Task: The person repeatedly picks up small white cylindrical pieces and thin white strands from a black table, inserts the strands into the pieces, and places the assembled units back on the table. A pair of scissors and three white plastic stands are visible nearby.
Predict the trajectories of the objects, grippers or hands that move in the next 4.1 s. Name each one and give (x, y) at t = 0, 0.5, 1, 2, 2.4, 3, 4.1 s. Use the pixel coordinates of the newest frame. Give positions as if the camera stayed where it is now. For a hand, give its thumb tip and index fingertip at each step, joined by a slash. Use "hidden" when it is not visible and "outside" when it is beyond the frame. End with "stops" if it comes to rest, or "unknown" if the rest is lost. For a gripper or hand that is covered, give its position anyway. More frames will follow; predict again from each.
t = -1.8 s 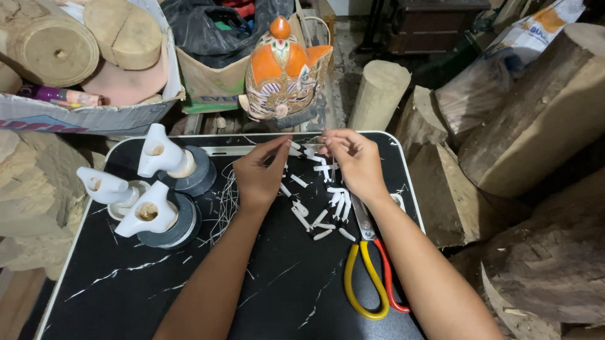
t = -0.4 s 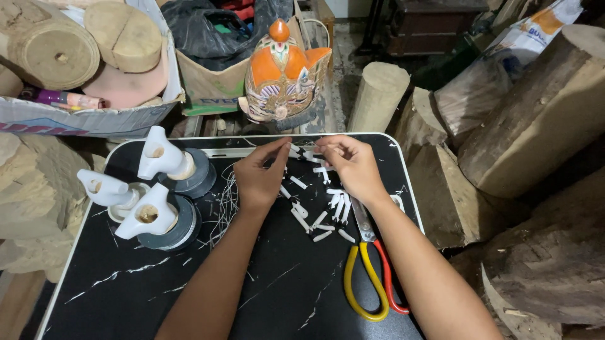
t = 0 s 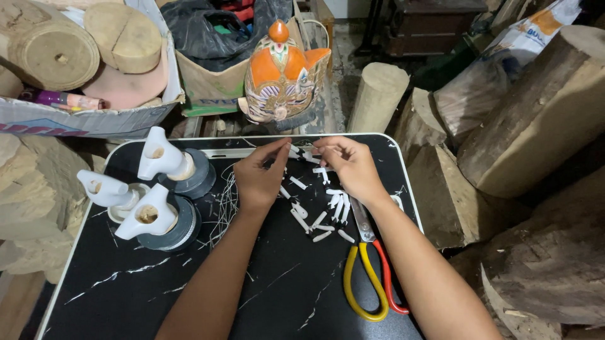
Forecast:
left hand: (288, 146)/(286, 137) (292, 149)/(292, 141) (292, 149)/(292, 141) (285, 144)/(284, 136) (279, 142)/(278, 133) (279, 143)/(277, 133) (300, 154)/(303, 143)
right hand: (321, 151)/(314, 142) (320, 152)/(317, 141) (321, 150)/(312, 149) (321, 155)/(313, 144) (326, 150)/(322, 143) (331, 146)/(324, 139) (310, 165)/(312, 137)

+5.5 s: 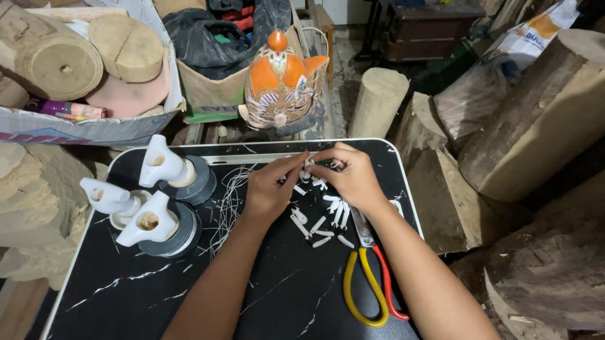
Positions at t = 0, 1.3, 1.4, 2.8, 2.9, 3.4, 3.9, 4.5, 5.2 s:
left hand: (297, 164)/(305, 149) (290, 159)/(295, 156) (283, 156)/(287, 157) (307, 172)/(305, 154) (306, 169)/(308, 159) (292, 157)/(297, 158) (279, 151)/(283, 151) (280, 151)/(283, 149) (291, 157)/(296, 160)
right hand: (308, 169)/(311, 159) (308, 170)/(310, 159) (308, 169)/(311, 158) (309, 170)/(310, 158) (309, 169)/(310, 158) (308, 168)/(311, 158) (313, 162)/(314, 153) (318, 158)/(318, 150) (319, 158)/(318, 150)

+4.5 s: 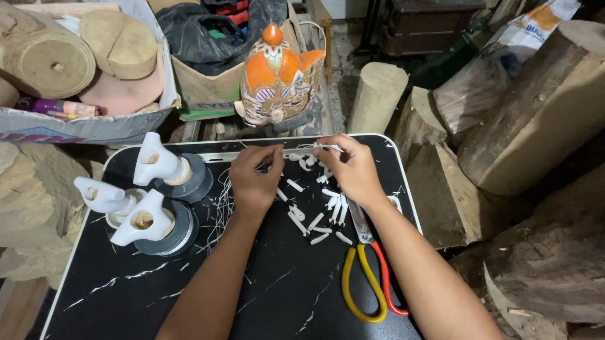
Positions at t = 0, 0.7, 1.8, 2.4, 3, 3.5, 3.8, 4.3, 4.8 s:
left hand: (277, 148)/(280, 146) (288, 154)/(293, 157) (298, 159)/(295, 157) (306, 163)/(304, 161) (309, 167)/(311, 168) (257, 157)/(264, 159) (239, 151)/(247, 154) (280, 163)/(283, 163) (298, 158)/(302, 149)

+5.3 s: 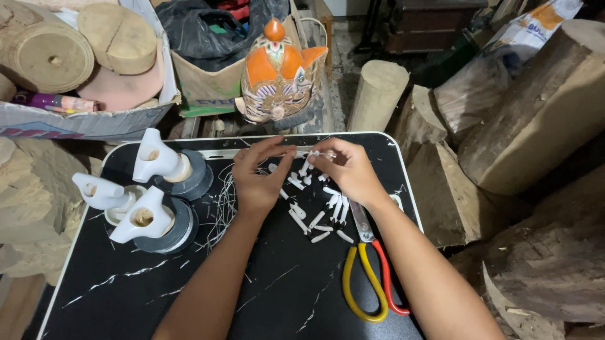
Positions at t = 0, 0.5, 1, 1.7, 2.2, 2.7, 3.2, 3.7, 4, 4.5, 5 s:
left hand: (294, 152)/(283, 138) (297, 154)/(291, 138) (296, 156)/(294, 152) (303, 156)/(301, 152) (305, 160)/(299, 153) (307, 161)/(294, 152) (309, 165)/(299, 162) (308, 165)/(306, 162) (298, 157)/(303, 156) stops
right hand: (313, 159)/(311, 151) (317, 155)/(316, 146) (317, 156)/(315, 147) (311, 166)/(308, 156) (307, 168)/(305, 154) (305, 162)/(306, 148) (308, 159)/(306, 151) (312, 154)/(310, 144) (304, 160)/(305, 151) (307, 170)/(305, 163) (308, 170)/(305, 164)

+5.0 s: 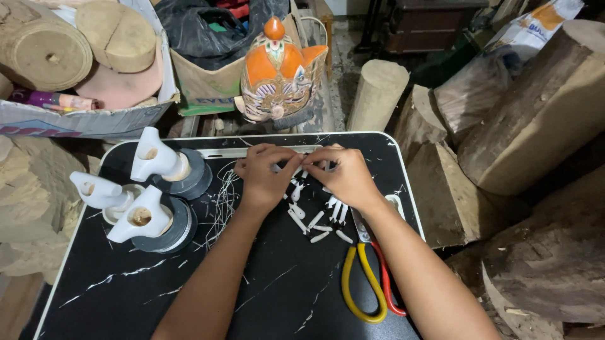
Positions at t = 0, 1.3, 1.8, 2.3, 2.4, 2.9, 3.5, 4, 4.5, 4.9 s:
right hand: (306, 169)/(303, 163) (309, 160)/(304, 153) (311, 153)/(308, 146) (312, 164)/(308, 153) (310, 169)/(307, 159) (311, 173)/(311, 165) (309, 169)/(307, 163) (307, 169)/(305, 161) (308, 163)/(305, 160) (309, 159)/(306, 156)

